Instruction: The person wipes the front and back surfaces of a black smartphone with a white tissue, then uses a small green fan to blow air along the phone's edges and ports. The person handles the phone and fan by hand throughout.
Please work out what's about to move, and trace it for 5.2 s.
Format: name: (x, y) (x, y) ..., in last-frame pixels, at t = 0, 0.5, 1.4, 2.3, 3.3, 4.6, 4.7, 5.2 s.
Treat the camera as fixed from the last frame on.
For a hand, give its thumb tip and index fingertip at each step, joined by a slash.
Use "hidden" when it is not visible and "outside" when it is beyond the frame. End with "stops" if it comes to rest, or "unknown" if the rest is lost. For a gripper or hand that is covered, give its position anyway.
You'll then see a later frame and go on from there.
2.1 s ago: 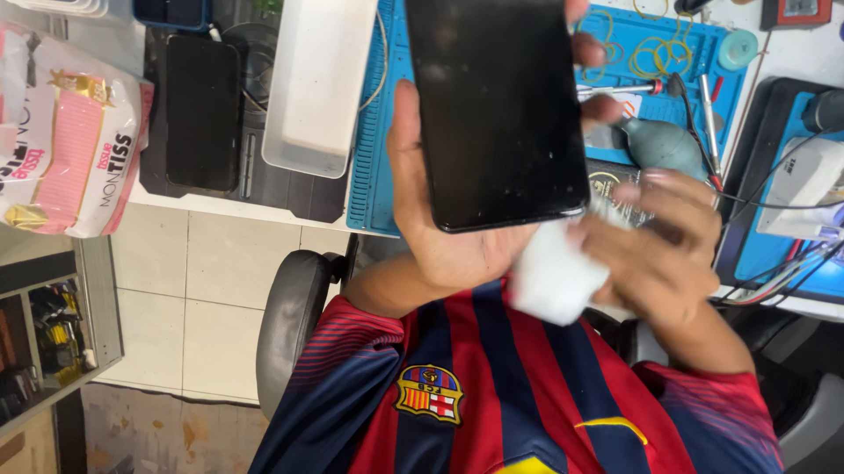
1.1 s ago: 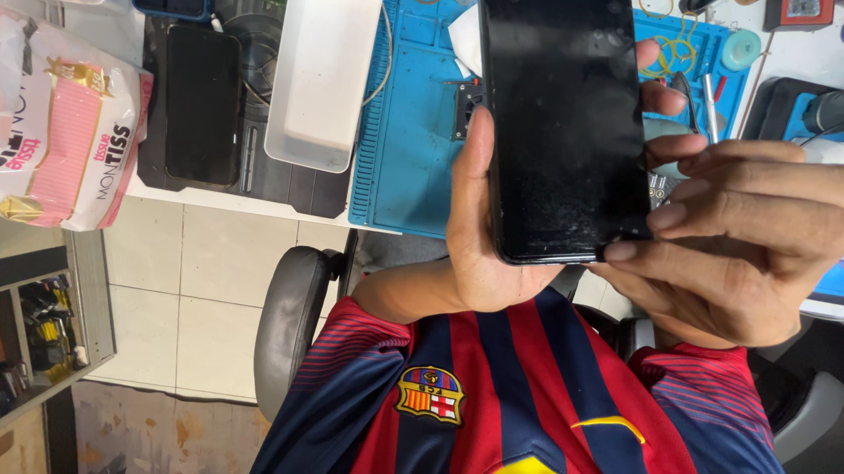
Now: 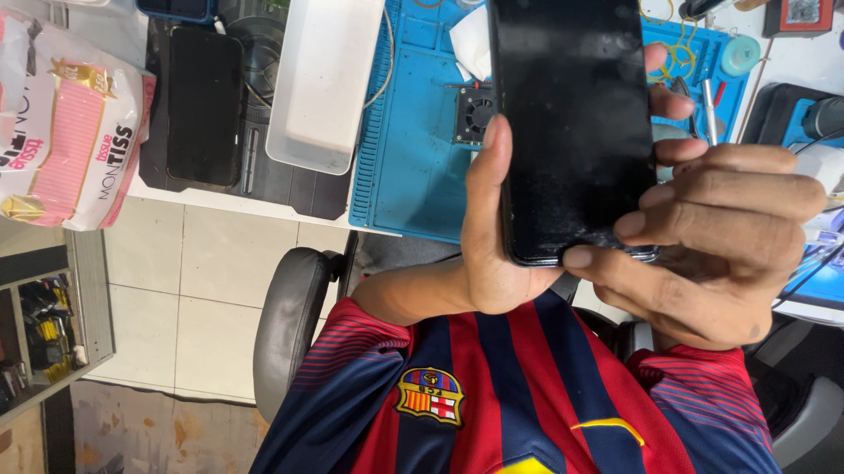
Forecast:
black smartphone: (575, 128) (595, 125) (586, 168) (578, 217) (553, 263) (520, 205) (518, 199) (461, 208)
left hand: (512, 109)/(618, 75) (575, 250)/(565, 64) (584, 283)/(591, 292) (581, 339)/(562, 343) (613, 311)/(624, 339) (562, 317)/(560, 302) (560, 300)/(560, 288) (491, 267)/(470, 265)
right hand: (547, 294)/(579, 258) (577, 271)/(606, 266) (619, 286)/(655, 291) (607, 359)/(664, 339) (631, 422)/(650, 416) (580, 333)/(600, 300) (571, 323)/(591, 288) (514, 159)/(529, 108)

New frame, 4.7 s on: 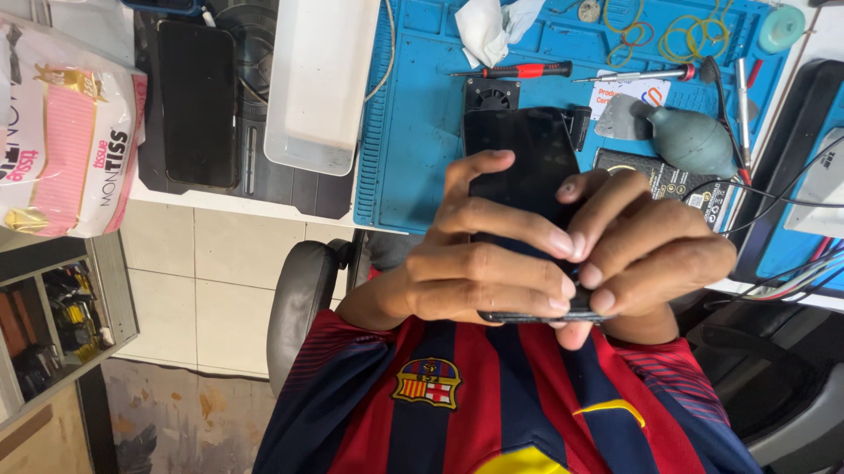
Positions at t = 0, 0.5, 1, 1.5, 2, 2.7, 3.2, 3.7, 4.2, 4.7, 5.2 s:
black smartphone: (527, 204) (467, 209) (477, 204) (516, 204) (521, 188) (506, 166) (505, 161) stops
small green and black fan: (492, 97) (492, 97) (497, 106) (634, 206) (643, 274) (594, 202) (592, 187) (582, 189) (585, 182) (599, 188) (599, 195)
left hand: (572, 315)/(572, 304) (499, 271)/(477, 271) (495, 237)/(485, 252) (553, 263)/(539, 257) (576, 266)/(574, 265) (543, 221)/(534, 213) (536, 227)/(502, 212) (534, 227)/(510, 220) (532, 226)/(522, 222) (538, 221)/(529, 219) (538, 219)/(523, 214)
right hand: (583, 340)/(607, 303) (525, 150)/(543, 95) (507, 146)/(498, 58) (656, 268)/(638, 111) (675, 339)/(639, 168) (629, 287)/(558, 158) (636, 270)/(562, 153) (626, 274)/(549, 162) (628, 271)/(550, 151) (642, 278)/(575, 137) (642, 287)/(569, 150)

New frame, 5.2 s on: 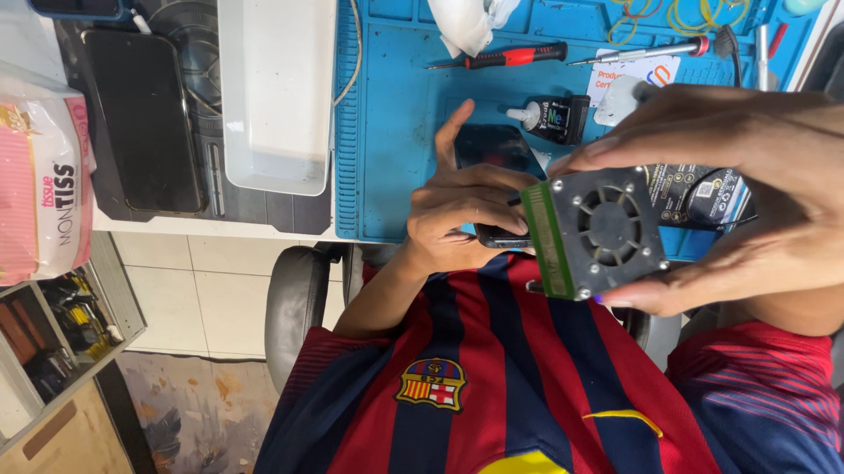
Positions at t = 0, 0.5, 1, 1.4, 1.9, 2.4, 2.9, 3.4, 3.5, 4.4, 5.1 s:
black smartphone: (498, 158) (494, 155) (488, 150) (482, 145) (478, 143) (486, 153) (528, 191) (524, 169) (538, 178) (572, 168) (557, 167)
small green and black fan: (596, 232) (587, 211) (574, 209) (557, 210) (547, 211) (574, 217) (679, 252) (739, 248) (718, 209) (668, 118) (688, 115)
left hand: (537, 227)/(520, 224) (537, 221)/(515, 217) (536, 221)/(511, 213) (533, 210)/(506, 209) (530, 210)/(504, 203) (539, 226)/(512, 212) (571, 253)/(569, 257) (577, 254)/(585, 262) (590, 238)/(586, 241) (601, 249)/(575, 110) (561, 190)/(572, 160)
right hand: (648, 309)/(566, 164) (607, 279)/(563, 145) (566, 259)/(564, 132) (562, 257)/(556, 138) (548, 255)/(538, 141) (572, 258)/(589, 142) (701, 301)/(746, 174) (771, 335)/(766, 205) (777, 273)/(730, 170) (751, 147)/(683, 68) (763, 162)/(699, 78)

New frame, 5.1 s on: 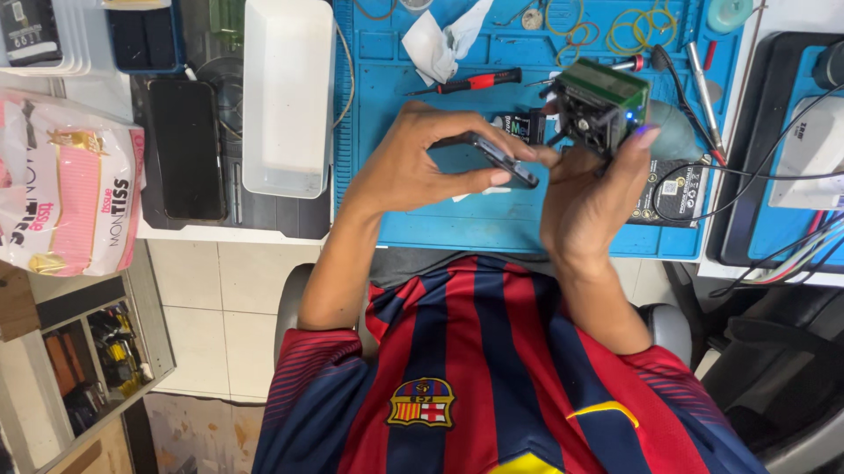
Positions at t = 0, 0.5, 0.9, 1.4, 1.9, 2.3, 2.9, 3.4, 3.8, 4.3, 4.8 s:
black smartphone: (501, 159) (523, 182) (516, 144) (526, 153) (528, 177) (532, 185) (518, 187) (509, 183) (520, 156) (520, 169) (522, 177)
small green and black fan: (597, 108) (721, 135) (645, 165) (680, 204) (602, 286) (592, 281) (613, 260) (584, 271) (580, 281) (589, 289) (616, 250)
left hand: (508, 178)/(511, 151) (543, 192)/(526, 167) (533, 144)/(514, 119) (539, 151)/(520, 125) (544, 175)/(522, 146) (549, 193)/(528, 160) (525, 193)/(511, 160) (545, 177)/(500, 156) (538, 163)/(523, 135) (526, 186)/(520, 143) (549, 182)/(518, 151)
right hand: (655, 134)/(605, 81) (727, 228)/(776, 107) (619, 244)/(711, 134) (609, 258)/(731, 199) (615, 271)/(694, 229) (648, 292)/(671, 239) (686, 267)/(654, 229) (578, 232)/(648, 261) (602, 267)/(664, 265) (681, 288)/(683, 245) (666, 264)/(694, 215)

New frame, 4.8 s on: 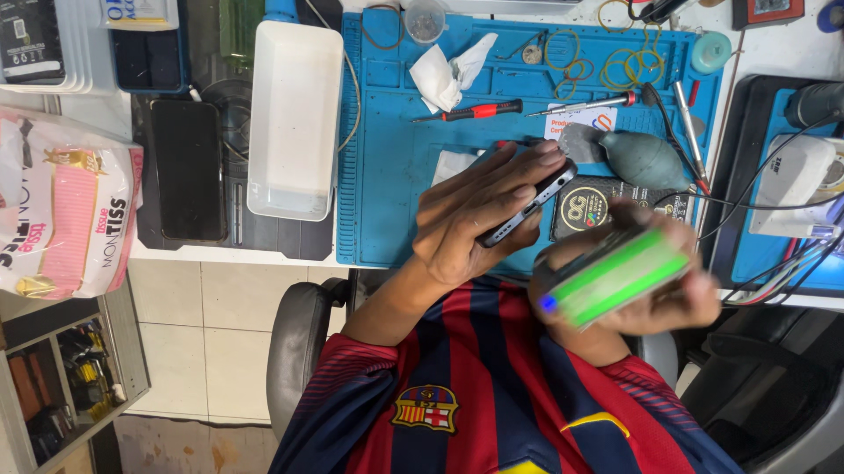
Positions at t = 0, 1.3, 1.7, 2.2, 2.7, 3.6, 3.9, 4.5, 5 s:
black smartphone: (527, 204) (535, 202) (534, 209) (538, 214) (538, 215) (550, 221) (560, 221) (567, 231) (563, 231)
small green and black fan: (611, 274) (642, 255) (629, 266) (624, 280) (577, 311) (619, 309) (634, 277) (641, 275) (634, 278)
left hand: (551, 209)/(527, 181) (562, 208)/(542, 181) (560, 214)/(542, 187) (562, 218)/(548, 191) (561, 221)/(548, 190) (553, 232)/(560, 193) (574, 246)/(574, 200) (580, 264)/(578, 208) (579, 265)/(575, 205)
right hand: (658, 289)/(683, 244) (671, 294)/(741, 242) (587, 295)/(690, 282) (685, 304)/(664, 261) (643, 302)/(678, 273) (723, 295)/(691, 227) (743, 291)/(678, 225) (745, 302)/(662, 227) (673, 311)/(713, 257)

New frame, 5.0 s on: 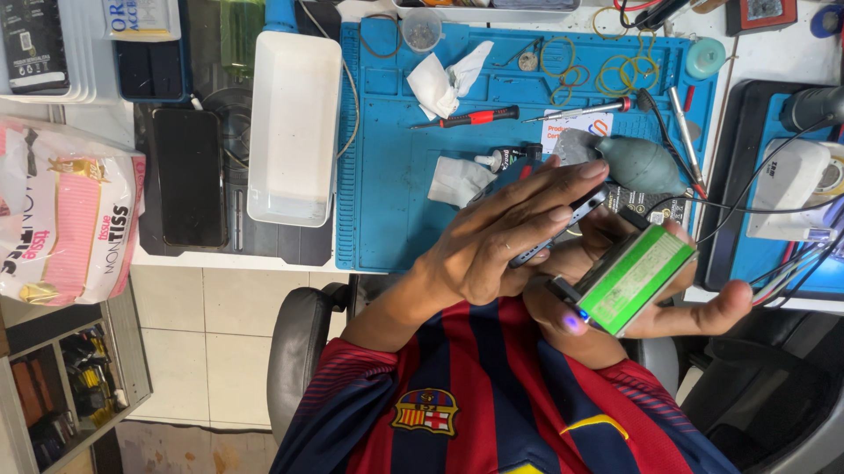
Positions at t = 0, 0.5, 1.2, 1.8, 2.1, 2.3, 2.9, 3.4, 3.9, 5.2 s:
small green and black fan: (629, 275) (607, 293) (614, 310) (621, 310) (635, 320) (621, 317) (618, 311) (613, 302) (622, 279) (623, 281)
left hand: (573, 262)/(567, 202) (575, 254)/(561, 203) (563, 252)/(547, 205) (549, 243)/(549, 207) (546, 241)/(547, 205) (549, 241)/(548, 208) (541, 242)/(547, 205) (542, 237)/(548, 206) (565, 246)/(554, 203) (574, 305)/(559, 211)
right hand: (669, 307)/(707, 253) (730, 297)/(661, 238) (730, 334)/(682, 249) (749, 327)/(689, 245) (754, 329)/(692, 247) (756, 327)/(689, 248) (764, 323)/(686, 248) (758, 309)/(667, 240) (759, 291)/(667, 225) (755, 305)/(661, 241)

